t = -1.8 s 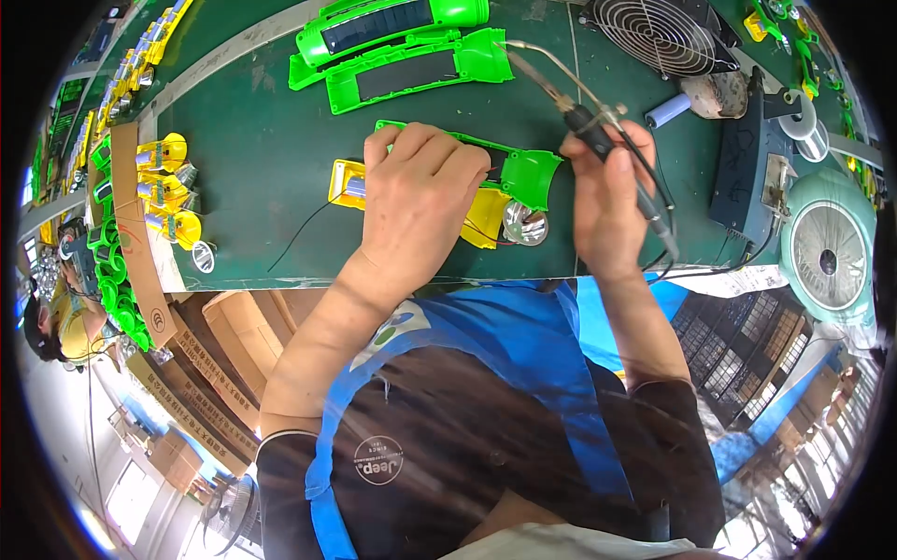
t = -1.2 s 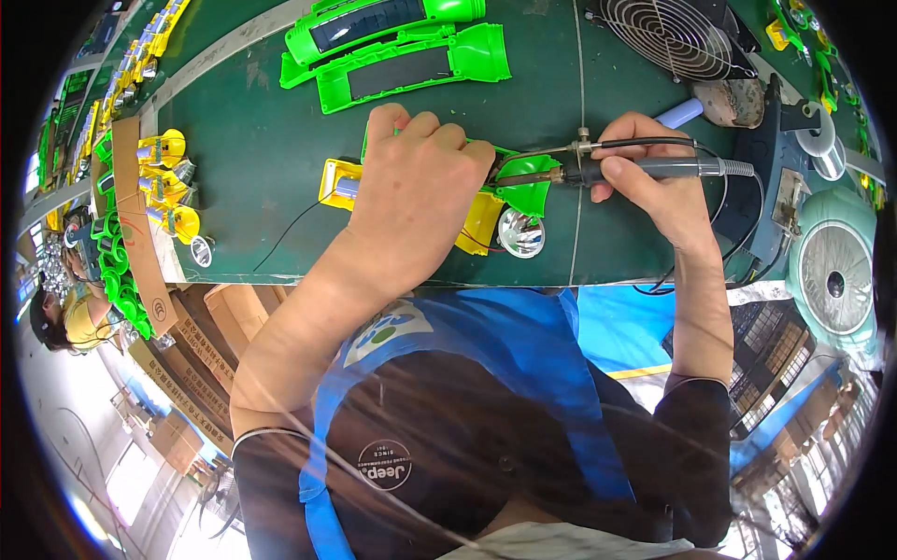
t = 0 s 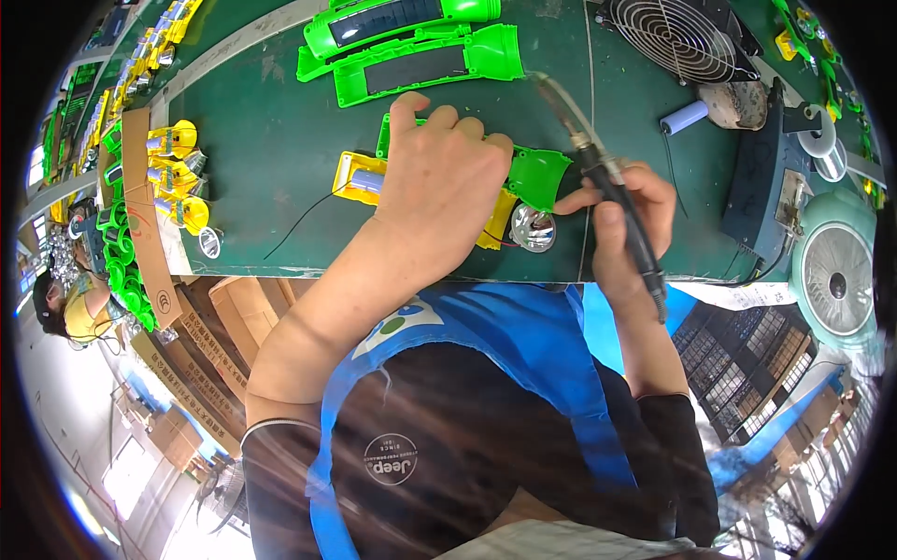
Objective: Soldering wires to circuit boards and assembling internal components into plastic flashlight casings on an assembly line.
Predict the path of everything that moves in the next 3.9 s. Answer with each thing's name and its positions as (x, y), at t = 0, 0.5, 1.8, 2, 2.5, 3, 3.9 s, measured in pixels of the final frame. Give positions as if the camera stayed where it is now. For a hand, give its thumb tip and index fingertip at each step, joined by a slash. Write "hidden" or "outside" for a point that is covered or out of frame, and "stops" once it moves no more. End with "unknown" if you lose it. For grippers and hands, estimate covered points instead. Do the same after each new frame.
soldering iron with solder feeder: (605, 182) (639, 164) (577, 211) (585, 213) (585, 218) (592, 223) (548, 74)
yellow flashlight half with circuit board: (491, 217) (427, 197) (455, 211) (456, 211) (452, 209) (457, 212) (448, 215)
green flashlight half with solar panel: (512, 168) (469, 147) (469, 147) (469, 147) (469, 147) (469, 147) (461, 176)
left hand: (476, 167)/(482, 162) (349, 241)/(350, 226) (421, 213)/(424, 210) (421, 211)/(423, 210) (420, 209)/(422, 207) (420, 213)/(425, 210) (405, 219)/(409, 172)
right hand: (603, 206)/(618, 171) (659, 173)/(655, 149) (574, 202)/(572, 186) (583, 206)/(581, 188) (588, 212)/(583, 194) (585, 222)/(584, 202) (531, 90)/(539, 57)

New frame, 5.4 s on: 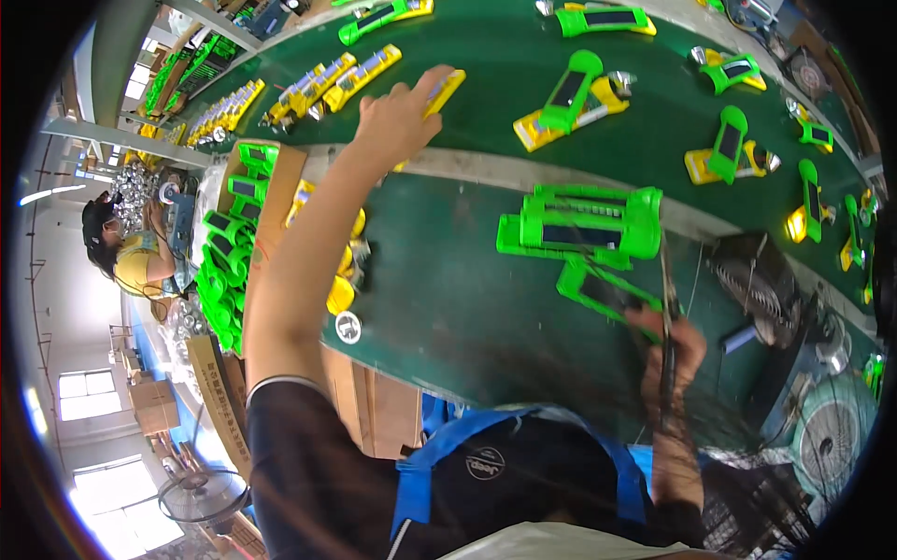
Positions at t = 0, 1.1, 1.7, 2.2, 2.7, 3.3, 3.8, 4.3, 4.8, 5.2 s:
soldering iron with solder feeder: (669, 336) (692, 388) (673, 388) (673, 392) (679, 387) (698, 331) (647, 319) (682, 355) (667, 358) (663, 363)
yellow flashlight half with circuit board: (440, 95) (625, 363) (612, 352) (613, 352) (611, 353) (602, 357) (549, 371) stops
green flashlight half with solar panel: (611, 295) (604, 283) (604, 283) (604, 283) (604, 283) (604, 283) (599, 284) (614, 342) stops
left hand: (434, 120)/(440, 79) (609, 341)/(622, 323) (587, 352)/(592, 351) (590, 351)/(595, 349) (592, 350)/(596, 350) (580, 356)/(584, 353) (585, 350)/(592, 332) (565, 330)/(567, 329) stops
right hand: (650, 354)/(673, 328) (698, 389)/(702, 378) (673, 386)/(677, 377) (664, 393)/(673, 382) (681, 392)/(687, 377) (689, 345)/(710, 325) (637, 317)/(648, 308) (684, 354)/(679, 340) (660, 350)/(659, 342) (651, 356)/(653, 346)

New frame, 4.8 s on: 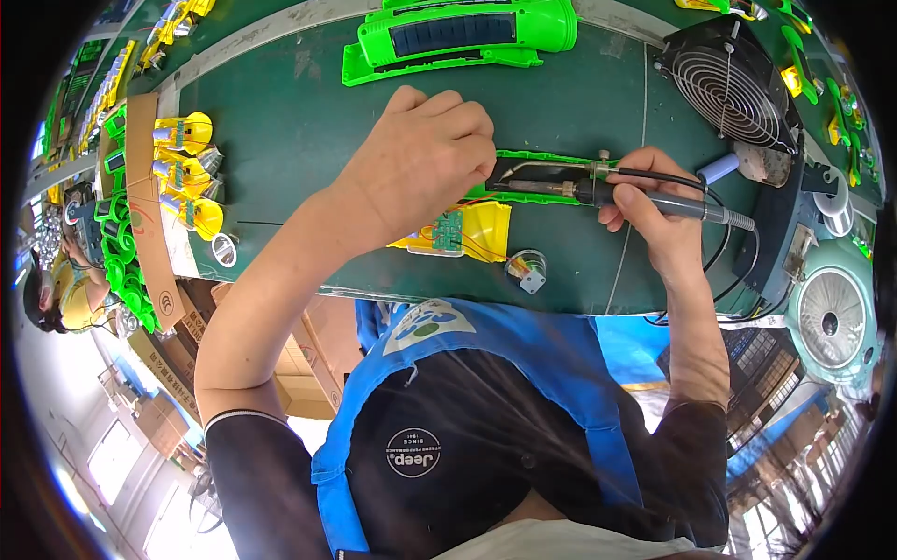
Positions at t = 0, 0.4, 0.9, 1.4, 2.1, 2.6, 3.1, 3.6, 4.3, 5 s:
soldering iron with solder feeder: (628, 197) (623, 203) (641, 210) (634, 212) (671, 153) (662, 196) (646, 210) (660, 219) (635, 203) (643, 244)
yellow flashlight half with circuit board: (446, 231) (446, 231) (446, 231) (446, 231) (446, 231) (500, 247) (502, 243) (503, 244) (497, 245) (477, 245)
green flashlight half with solar panel: (544, 178) (543, 180) (546, 178) (547, 176) (553, 176) (522, 186) (525, 193) (524, 194) (522, 190) (493, 178)
left hand: (470, 176)/(471, 173) (469, 177)/(475, 171) (468, 174)/(472, 172) (466, 172)/(470, 171) (472, 199)/(480, 191) (499, 201)/(511, 194) (500, 187)/(504, 190) (502, 188)/(503, 191) (507, 190)/(507, 190) (448, 251)/(459, 244)
right hand: (614, 185)/(611, 176) (604, 194)/(604, 182) (636, 209)/(637, 192) (627, 205)/(627, 190) (679, 158)/(676, 134) (679, 200)/(662, 176) (633, 200)/(632, 192) (673, 221)/(666, 199) (642, 228)/(646, 190) (648, 241)/(643, 221)

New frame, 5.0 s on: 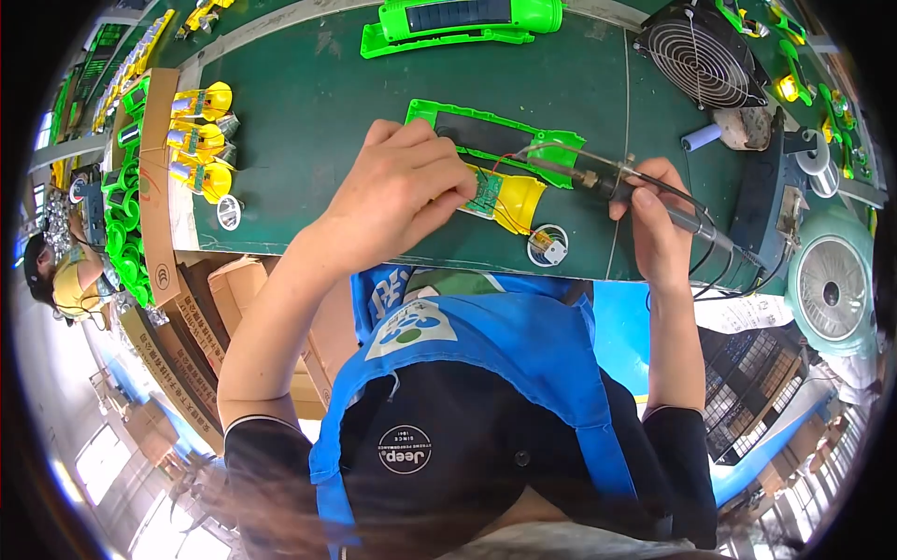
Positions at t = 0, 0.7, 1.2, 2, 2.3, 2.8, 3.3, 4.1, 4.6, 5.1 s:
soldering iron with solder feeder: (638, 196) (602, 205) (632, 207) (663, 175) (663, 173) (659, 190) (658, 184) (580, 126) (606, 154) (654, 225)
yellow flashlight half with circuit board: (479, 193) (489, 194) (486, 196) (465, 199) (409, 41) outside stops
green flashlight half with solar panel: (493, 140) (493, 140) (493, 140) (467, 159) (372, 11) outside outside outside outside hidden
yellow flashlight half with circuit board: hidden hidden hidden outside outside outside outside outside (420, 171) (515, 170)
green flashlight half with solar panel: (468, 14) (468, 14) (468, 14) (468, 14) (468, 14) (468, 14) (454, 40) (505, 124) (509, 89) (507, 94)
left hand: (451, 201)/(463, 190) (459, 196)/(464, 192) (461, 199)/(466, 193) (416, 223)/(417, 183) (356, 92)/(318, 54) outside (408, 56)/(397, 30) outside (405, 182)/(379, 117) (494, 192)/(511, 183)
right hand: (642, 189)/(636, 177) (595, 197)/(594, 187) (632, 202)/(626, 188) (698, 185)/(674, 169) (700, 186)/(670, 171) (684, 193)/(663, 182) (690, 186)/(667, 173) (562, 147)/(587, 118) (573, 154)/(607, 130) (680, 236)/(667, 219)

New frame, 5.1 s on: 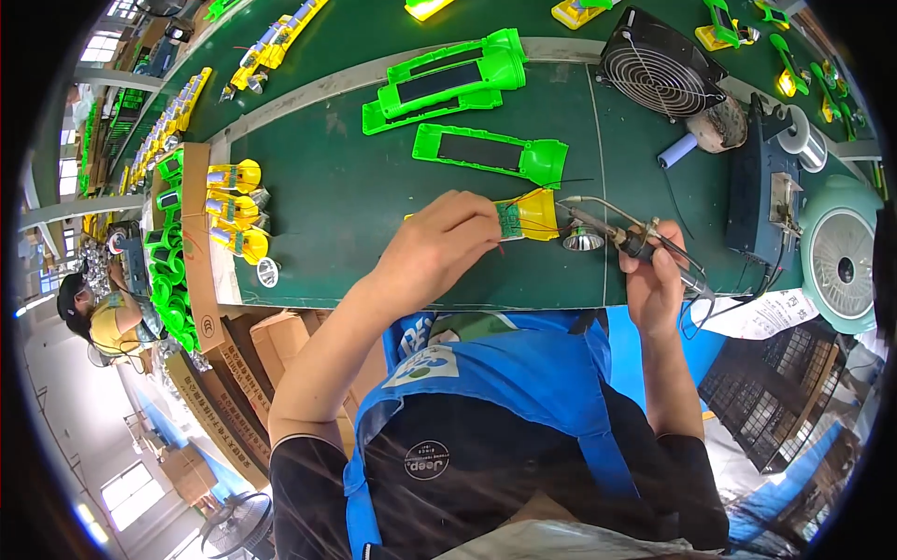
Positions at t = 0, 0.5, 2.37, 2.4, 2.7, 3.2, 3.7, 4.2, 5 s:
soldering iron with solder feeder: (638, 246) (613, 259) (579, 155) (578, 154) (576, 151) (580, 203) (593, 188) (586, 195) (628, 191)
yellow flashlight half with circuit board: (502, 220) (501, 222) (503, 220) (499, 221) (447, 233) stops
green flashlight half with solar panel: (488, 153) (488, 153) (488, 153) (488, 153) (484, 150) (523, 184) stops
left hand: (485, 242)/(497, 232) (488, 231)/(490, 223) (487, 232)/(486, 222) (486, 232)/(485, 223) (516, 205)/(512, 191) (447, 199)/(448, 193) (470, 191)/(468, 185) stops
right hand: (663, 251)/(651, 238) (616, 257)/(620, 248) (576, 185)/(592, 151) (569, 180)/(585, 146) (559, 171)/(576, 130) (564, 222)/(574, 190) (582, 173)/(585, 176) (577, 188)/(578, 181) (634, 188)/(631, 177)

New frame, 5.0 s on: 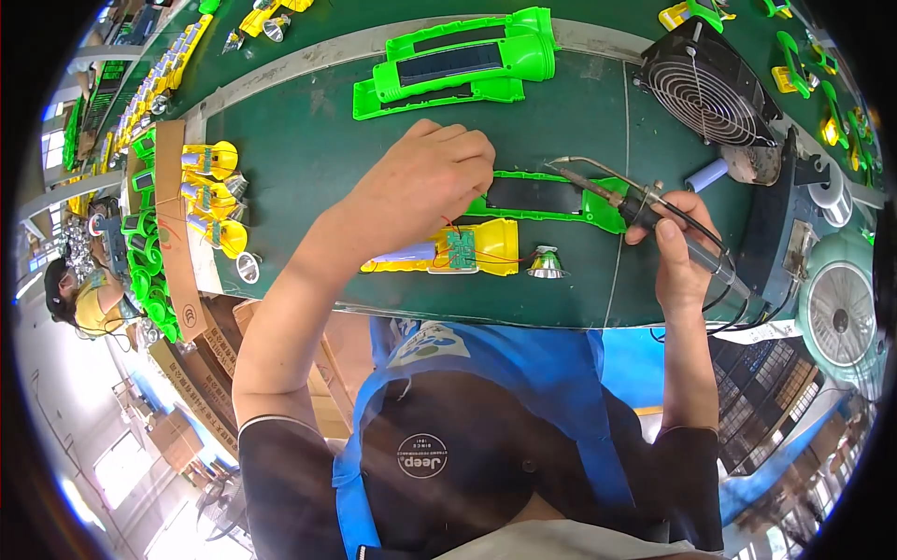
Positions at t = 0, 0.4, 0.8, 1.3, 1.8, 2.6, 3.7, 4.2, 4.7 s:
soldering iron with solder feeder: (650, 218) (655, 224) (668, 182) (597, 194) (654, 221) (651, 239) (650, 228) (649, 257) (605, 255)
yellow flashlight half with circuit board: (446, 251) (446, 251) (446, 251) (505, 263) (510, 264) (515, 266) (500, 272) (465, 260) (485, 264)
green flashlight half with solar panel: (541, 197) (540, 197) (540, 197) (526, 222) (535, 226) (538, 225) (503, 235) stops
left hand: (472, 190)/(475, 187) (466, 187)/(472, 179) (452, 224)/(455, 207) (510, 223)/(515, 221) (503, 225)/(505, 225) (501, 219)/(499, 222) (508, 238)/(505, 246) (419, 269)/(446, 253) (456, 268)/(463, 266)
right hand: (659, 218)/(655, 201) (672, 230)/(667, 208) (688, 193)/(679, 166) (618, 209)/(604, 177) (657, 206)/(647, 200) (642, 230)/(641, 219) (663, 247)/(663, 212) (665, 265)/(659, 245) (606, 245)/(604, 237)

